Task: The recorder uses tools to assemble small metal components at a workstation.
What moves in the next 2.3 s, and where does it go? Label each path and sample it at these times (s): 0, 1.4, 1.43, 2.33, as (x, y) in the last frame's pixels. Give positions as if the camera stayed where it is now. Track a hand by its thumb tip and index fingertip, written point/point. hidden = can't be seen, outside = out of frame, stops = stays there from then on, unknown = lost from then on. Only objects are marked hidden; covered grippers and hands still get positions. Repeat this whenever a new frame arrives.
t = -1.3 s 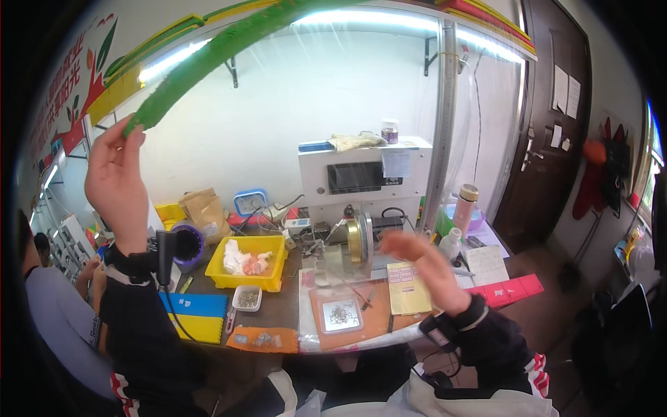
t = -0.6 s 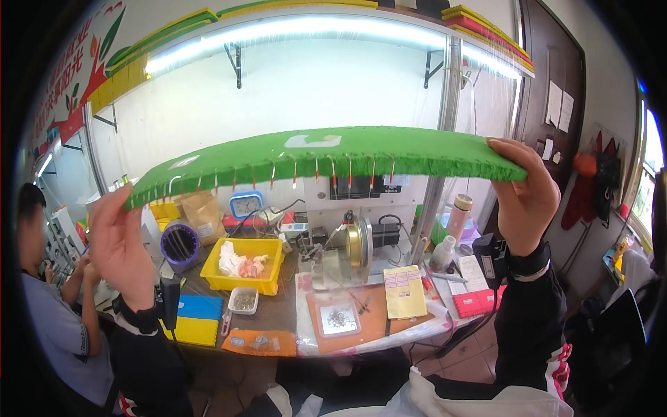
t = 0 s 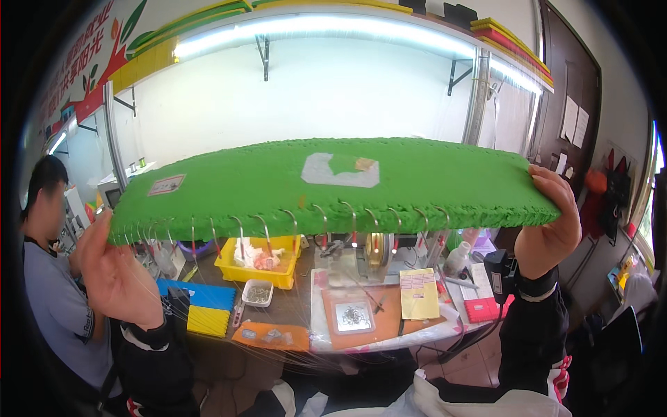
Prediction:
green foam board with hooks and lines: (333, 186) outside outside outside
left hand: (117, 236)/(101, 214) (232, 190)/(234, 189) (231, 186)/(231, 187) (244, 177)/(243, 185)
right hand: (522, 200)/(530, 179) (481, 8)/(484, 5) (478, 7)/(481, 5) outside

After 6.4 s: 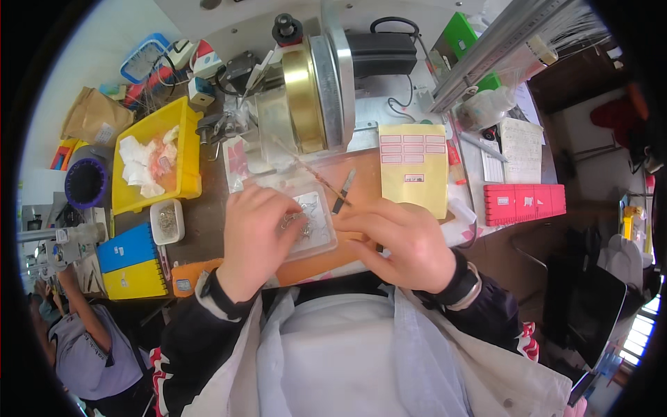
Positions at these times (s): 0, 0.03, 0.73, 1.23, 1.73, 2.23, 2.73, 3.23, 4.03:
left hand: (297, 224)/(293, 213) (300, 224)/(296, 213) (240, 226)/(238, 220) (258, 265)/(255, 253) (228, 249)/(232, 248) (225, 248)/(230, 252) (57, 123)/(66, 122) outside (258, 17)/(258, 15)
right hand: (364, 239)/(352, 223) (359, 239)/(347, 224) (377, 229)/(370, 217) (399, 223)/(392, 206) (407, 227)/(411, 191) (403, 228)/(403, 197) (398, 229)/(399, 203) (397, 229)/(396, 208) (391, 229)/(392, 212)

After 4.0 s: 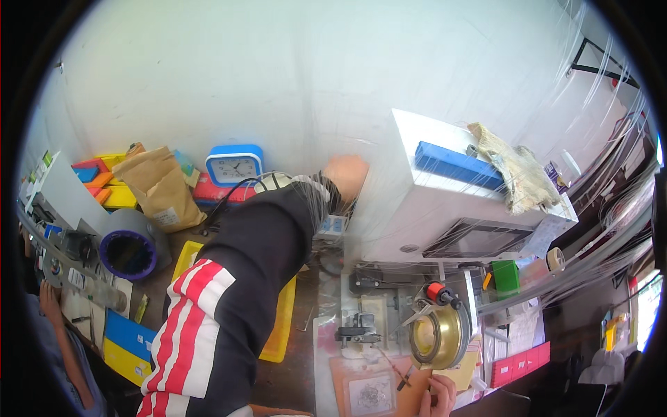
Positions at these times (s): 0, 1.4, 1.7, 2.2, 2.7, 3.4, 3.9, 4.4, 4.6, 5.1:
long blue foam board: hidden (272, 127) (114, 234) (224, 405) outside outside outside outside outside outside
red-bordered white sticker label: hidden (284, 121) (112, 226) outside outside outside outside outside outside outside
long yellow foam board: hidden (313, 167) (308, 233) stops
left hand: (356, 187)/(355, 182) (178, 116)/(176, 108) unknown
right hand: (427, 394)/(431, 383) (425, 387)/(428, 380) (429, 392)/(431, 385) (437, 411)/(442, 401) outside outside outside outside outside outside

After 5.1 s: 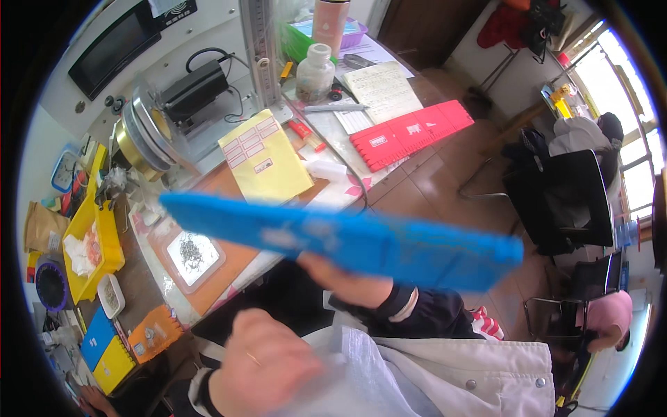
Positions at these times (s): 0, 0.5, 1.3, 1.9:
long blue foam board: (339, 239) (466, 94) (411, 138) (387, 130)
red-bordered white sticker label: (169, 293) (120, 290) (86, 283) hidden
left hand: (291, 359)/(297, 362) (119, 297)/(113, 290) (80, 288)/(78, 279) (75, 283)/(68, 266)
right hand: (305, 266)/(306, 239) (493, 116)/(486, 118) (443, 122)/(443, 148) (423, 124)/(418, 158)

